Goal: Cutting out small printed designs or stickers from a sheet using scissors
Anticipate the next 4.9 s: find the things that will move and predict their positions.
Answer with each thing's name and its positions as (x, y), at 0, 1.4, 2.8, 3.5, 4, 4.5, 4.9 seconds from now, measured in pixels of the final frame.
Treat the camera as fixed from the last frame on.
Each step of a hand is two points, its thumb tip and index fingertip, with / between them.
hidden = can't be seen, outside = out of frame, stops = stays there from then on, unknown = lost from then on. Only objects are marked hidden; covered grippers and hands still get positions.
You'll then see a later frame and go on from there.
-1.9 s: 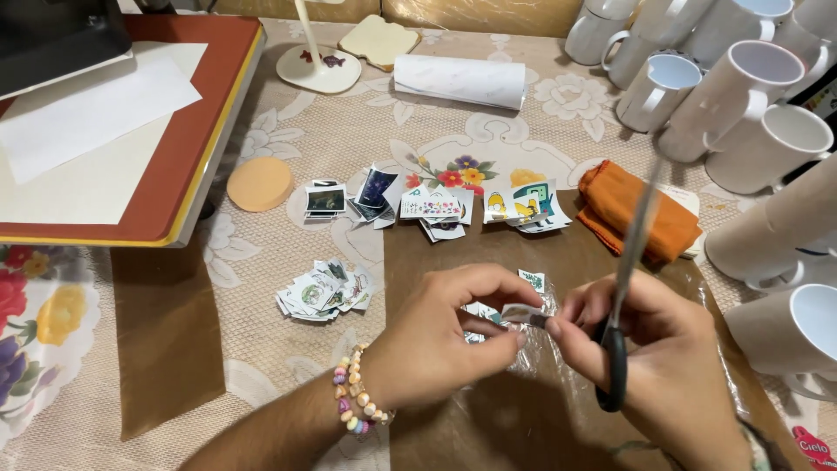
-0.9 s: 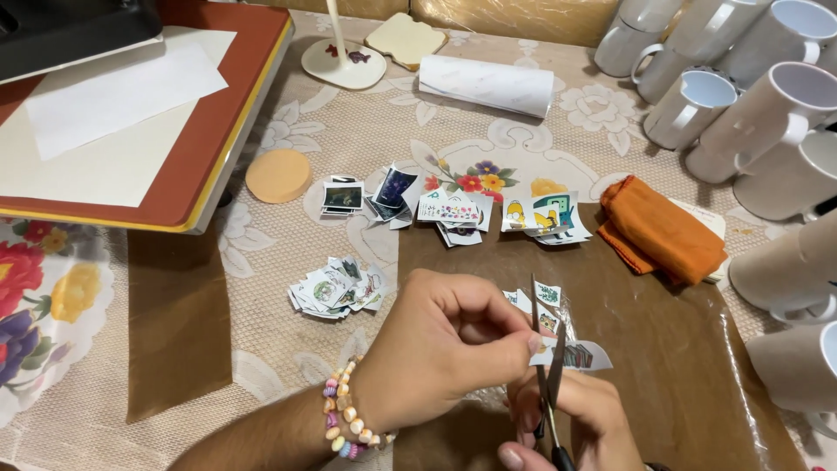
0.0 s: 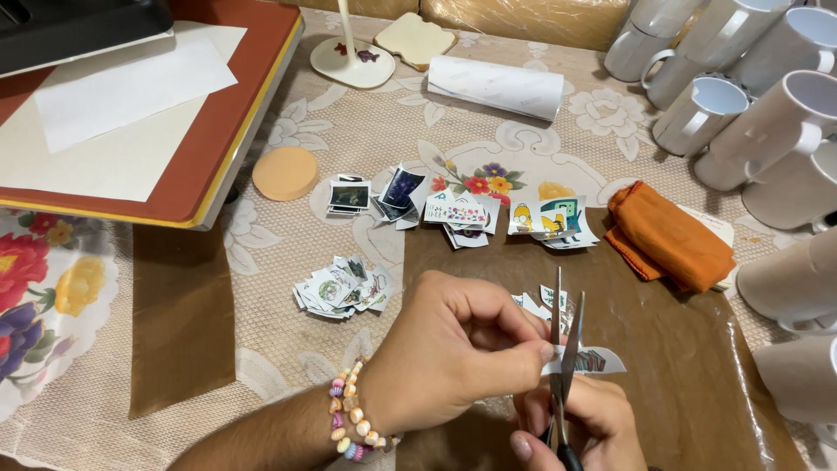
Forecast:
black-handled scissors: (558, 399) (569, 387) (587, 359) (569, 369) (653, 350) (664, 343) (655, 335)
printed sheet with pink flower design: hidden hidden (522, 356) (496, 347) (562, 346) (587, 334) (588, 319)
left hand: (555, 358)/(536, 370) (555, 351)/(546, 354) (544, 342)/(520, 337) (506, 338)/(503, 346) (549, 352)/(544, 353) (572, 350)/(568, 322) (562, 329)/(579, 302)
right hand: (509, 431)/(543, 438) (520, 422)/(557, 439) (536, 381)/(571, 385) (542, 397)/(551, 333) (583, 366)/(611, 344) (596, 348)/(620, 357) (591, 344)/(600, 349)

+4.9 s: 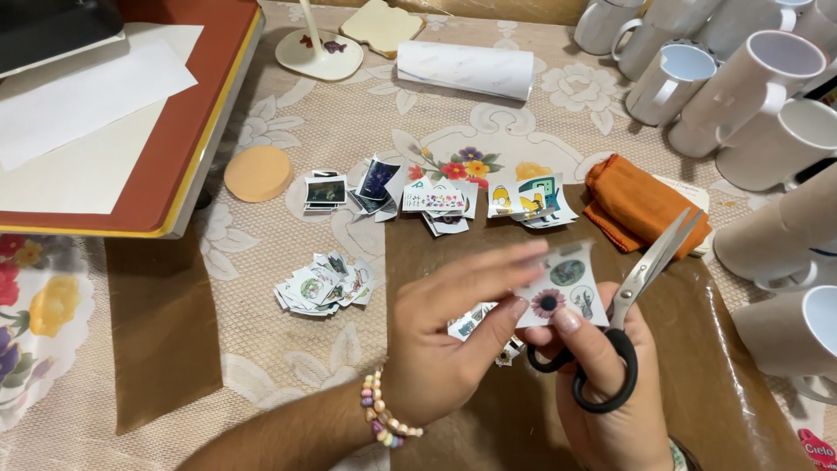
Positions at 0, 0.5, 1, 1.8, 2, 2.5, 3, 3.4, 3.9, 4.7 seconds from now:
black-handled scissors: (624, 298) (595, 318) (615, 318) (541, 382) (542, 381) (542, 380) (545, 372) (549, 373) (553, 373) (567, 367)
printed sheet with pink flower design: (556, 288) (524, 284) (523, 294) (526, 320) (527, 319) (526, 321) (530, 319) (533, 323) (536, 326) (542, 333)
left hand: (529, 299)/(541, 270) (509, 287)/(526, 247) (527, 294)/(499, 315) (531, 316)/(491, 332) (532, 316)/(495, 334) (533, 316)/(487, 334) (535, 315)/(491, 332) (542, 324)/(521, 339) (548, 330)/(533, 345) (550, 334)/(535, 343)
right hand: (564, 312)/(573, 317) (541, 341)/(569, 320) (549, 339)/(587, 328) (494, 408)/(529, 409) (492, 409)/(527, 407) (495, 406)/(530, 409) (500, 399)/(533, 408) (506, 402)/(535, 410) (511, 400)/(545, 414) (521, 397)/(547, 407)

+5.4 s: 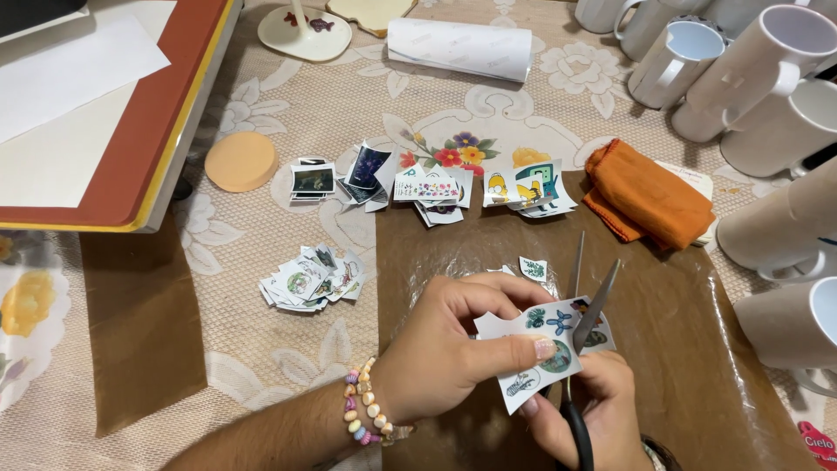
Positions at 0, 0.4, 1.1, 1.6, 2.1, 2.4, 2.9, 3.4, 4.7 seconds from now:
black-handled scissors: (570, 357) (574, 356) (564, 357) (565, 369) (563, 367) (556, 366) (552, 364) (542, 342) (652, 319)
printed sheet with pink flower design: (543, 344) (546, 340) (530, 344) (526, 344) (514, 341) (496, 339) (485, 337) (494, 290) (393, 325)
paper strip with multicolored block design: hidden hidden hidden hidden hidden hidden hidden (545, 280) (562, 326)
left hand: (549, 350)/(533, 350) (554, 346)/(550, 325) (542, 327)/(552, 319) (543, 326)/(551, 326) (537, 328)/(536, 330) (528, 331)/(519, 338) (521, 326)/(512, 327) (515, 300)/(513, 320) (553, 347)/(549, 345)
right hand: (522, 394)/(540, 397) (522, 391)/(536, 401) (517, 389)/(529, 389) (519, 397)/(535, 403) (518, 400)/(534, 409) (513, 411)/(540, 421) (509, 410)/(534, 417) (508, 372)/(528, 385) (590, 328)/(621, 336)

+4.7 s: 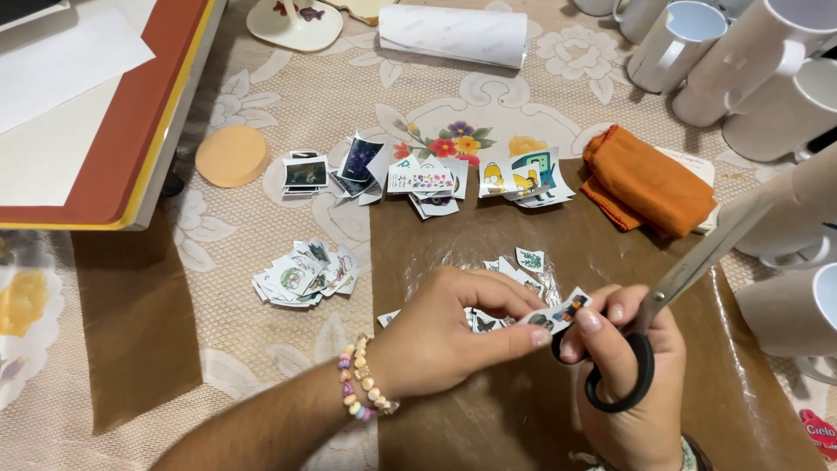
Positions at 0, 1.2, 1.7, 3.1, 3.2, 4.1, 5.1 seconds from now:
black-handled scissors: (650, 306) (545, 378) (549, 376) (539, 375) (538, 374) (520, 335) (535, 321)
printed sheet with pink flower design: (391, 319) (391, 319) (391, 319) (391, 319) (391, 319) (391, 319) (430, 320)
paper strip with multicolored block design: (557, 315) (562, 330) (569, 333) (551, 341) (551, 340) hidden hidden
left hand: (548, 336)/(544, 335) (540, 330)/(547, 333) (539, 335)/(537, 345) (521, 336)/(519, 334) (521, 336)/(519, 334) (500, 290)/(488, 290) (425, 308)/(411, 307)
right hand: (586, 317)/(618, 325) (487, 422)/(519, 411) (494, 422)/(519, 407) (491, 407)/(526, 417) (491, 405)/(523, 415) (486, 351)/(501, 363) (492, 333)/(513, 332)

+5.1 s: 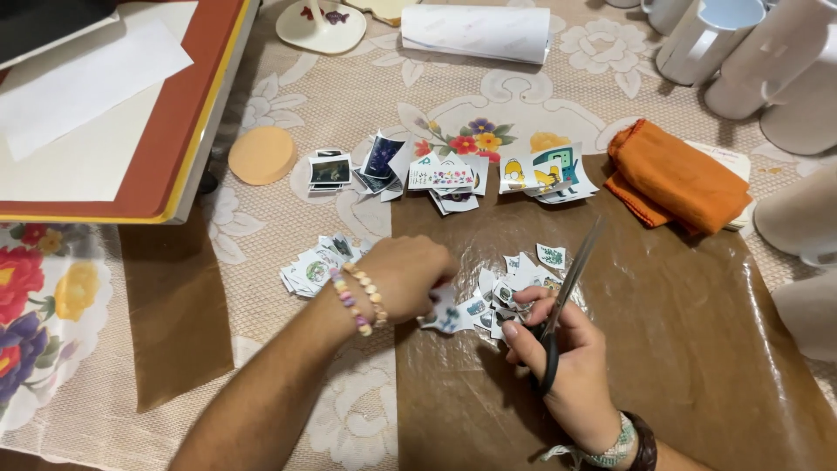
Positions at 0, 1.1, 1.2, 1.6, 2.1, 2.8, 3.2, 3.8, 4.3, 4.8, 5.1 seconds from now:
black-handled scissors: (553, 318) (556, 373) (558, 373) (566, 374) (564, 371) (567, 374) (561, 378) (563, 377) (569, 368) (559, 357) (516, 359)
printed sheet with pink flower design: (445, 311) (560, 307) (567, 310) (570, 316) (564, 314) (564, 315) (551, 319) (548, 317) (551, 319) (539, 307) (439, 337)
paper piece with blue balloon dog design: hidden hidden hidden hidden hidden hidden hidden hidden hidden (590, 298) (551, 293)
left hand: (443, 304)/(429, 302) (544, 312)/(524, 337) (549, 321)/(540, 334) (556, 330)/(543, 353) (554, 332)/(537, 356) (551, 337)/(523, 359) (541, 336)/(526, 338) (543, 336)/(537, 337) (557, 352)/(545, 356) (537, 337)/(529, 237) (491, 300)/(504, 270)
right hand: (509, 329)/(531, 328) (501, 413)/(534, 400) (501, 408)/(537, 398) (511, 397)/(544, 394) (512, 394)/(550, 404) (517, 398)/(551, 413) (513, 404)/(548, 422) (510, 398)/(547, 420) (516, 392)/(545, 409) (515, 382)/(537, 392) (512, 390)/(547, 393)

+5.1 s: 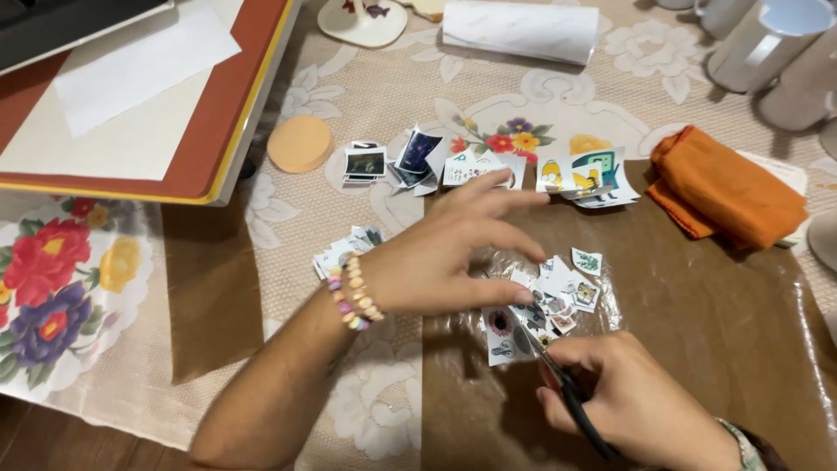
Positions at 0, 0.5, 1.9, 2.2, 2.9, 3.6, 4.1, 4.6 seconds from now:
black-handled scissors: (547, 362) (543, 354) (600, 403) (609, 388) (612, 365) stops
paper piece with blue balloon dog design: (591, 297) (532, 285) (625, 333) (637, 338) (635, 318) (630, 314) (626, 318) (626, 325)
left hand: (532, 300)/(544, 271) (534, 272)/(532, 275) (600, 335)/(585, 337) (610, 337)/(599, 339) (605, 313)/(606, 333) (604, 314)/(600, 321) (603, 324)/(597, 331) (604, 328)/(592, 343)
right hand: (541, 393)/(578, 400) (538, 378)/(571, 383) (522, 441)/(561, 422) (532, 420)/(560, 402) (541, 392)/(551, 341) (540, 394)/(554, 365) (545, 389)/(578, 392) (551, 399)/(586, 399)

